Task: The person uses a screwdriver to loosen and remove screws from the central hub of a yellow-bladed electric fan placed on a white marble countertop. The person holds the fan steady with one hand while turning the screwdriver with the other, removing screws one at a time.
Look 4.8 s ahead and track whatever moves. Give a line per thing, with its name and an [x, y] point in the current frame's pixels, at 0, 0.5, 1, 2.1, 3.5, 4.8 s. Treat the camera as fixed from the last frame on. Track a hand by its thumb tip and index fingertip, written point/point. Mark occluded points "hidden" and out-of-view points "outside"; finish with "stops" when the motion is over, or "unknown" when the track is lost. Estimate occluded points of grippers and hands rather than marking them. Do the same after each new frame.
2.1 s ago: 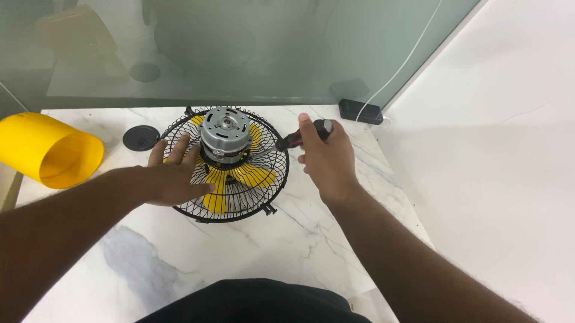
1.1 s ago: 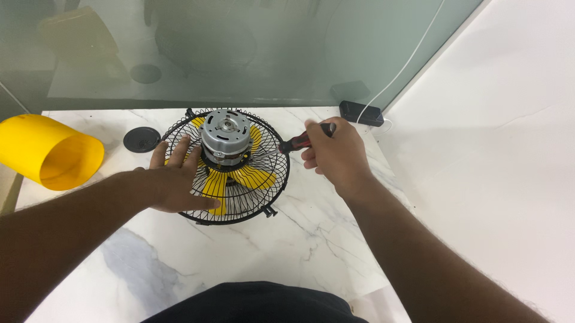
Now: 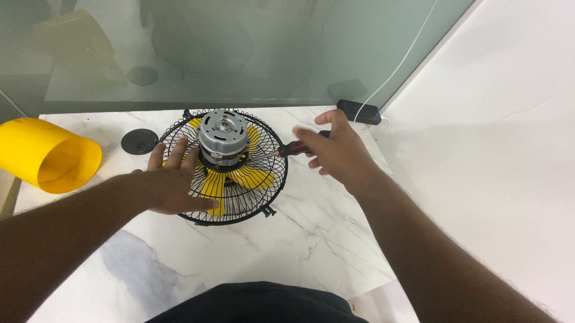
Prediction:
red and black screwdriver: [290, 149] [291, 152] [291, 153] [294, 144] [286, 129] [287, 125]
right hand: [297, 134]/[318, 126] [300, 135]/[317, 133] [298, 134]/[308, 132] [308, 132]/[319, 120] [301, 94]/[302, 98] [297, 102]/[302, 93]

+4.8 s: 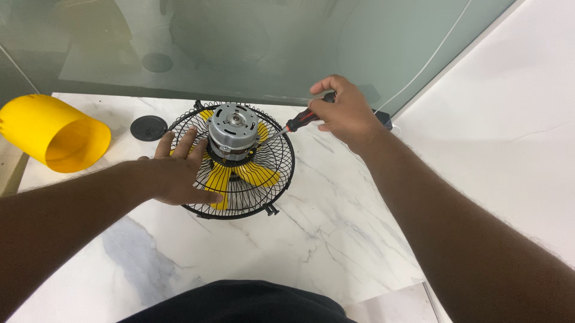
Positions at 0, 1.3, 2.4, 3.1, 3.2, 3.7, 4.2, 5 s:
right hand: [309, 101]/[314, 93] [310, 104]/[315, 97] [309, 93]/[318, 89] [315, 103]/[329, 106] [316, 104]/[325, 113] [314, 104]/[320, 102] [314, 112]/[317, 87] [311, 92]/[321, 93]

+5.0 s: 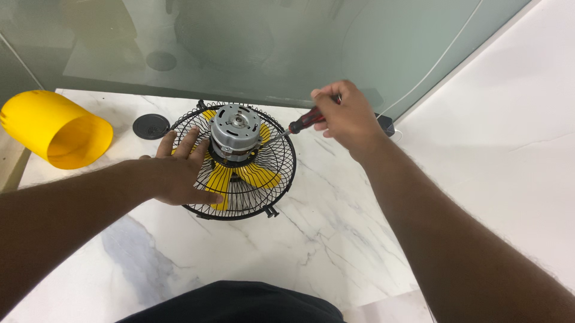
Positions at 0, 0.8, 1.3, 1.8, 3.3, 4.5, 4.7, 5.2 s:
right hand: [313, 94]/[323, 95] [312, 118]/[322, 94] [314, 106]/[322, 99] [320, 108]/[328, 97] [315, 114]/[322, 103] [313, 109]/[322, 110] [314, 113]/[324, 108] [312, 108]/[327, 100]

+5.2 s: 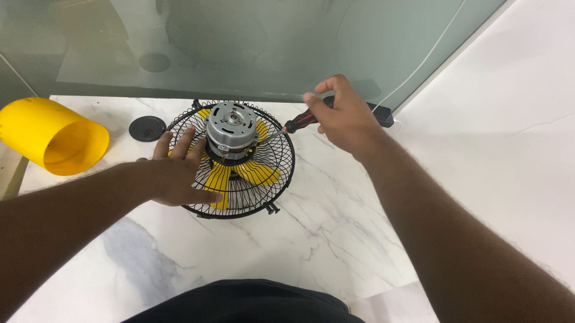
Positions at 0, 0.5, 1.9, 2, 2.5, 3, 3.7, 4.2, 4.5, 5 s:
right hand: [308, 102]/[323, 93] [308, 98]/[319, 106] [317, 117]/[323, 111] [316, 124]/[323, 107] [313, 111]/[322, 106] [310, 107]/[324, 98] [310, 117]/[324, 103] [311, 107]/[324, 100] [314, 110]/[323, 100] [318, 112]/[320, 105]

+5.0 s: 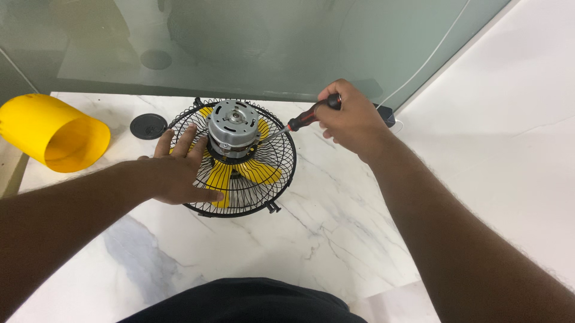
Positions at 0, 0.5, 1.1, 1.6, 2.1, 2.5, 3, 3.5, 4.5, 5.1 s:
right hand: [320, 110]/[322, 103] [317, 101]/[326, 95] [312, 95]/[325, 102] [314, 109]/[326, 92] [311, 107]/[326, 102] [315, 101]/[327, 105] [320, 108]/[332, 91] [315, 106]/[333, 95] [318, 103]/[328, 103] [319, 109]/[334, 95]

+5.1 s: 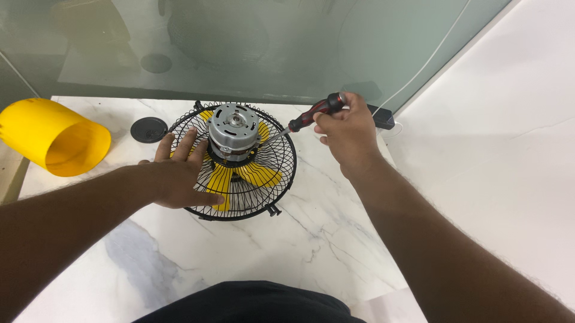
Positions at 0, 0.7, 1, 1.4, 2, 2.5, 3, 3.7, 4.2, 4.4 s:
right hand: [319, 113]/[333, 99] [318, 107]/[326, 108] [324, 112]/[331, 97] [321, 110]/[331, 96] [324, 113]/[331, 99] [317, 103]/[329, 94] [327, 99]/[333, 88] [326, 97]/[336, 80] [336, 94]/[340, 91] [337, 94]/[338, 89]

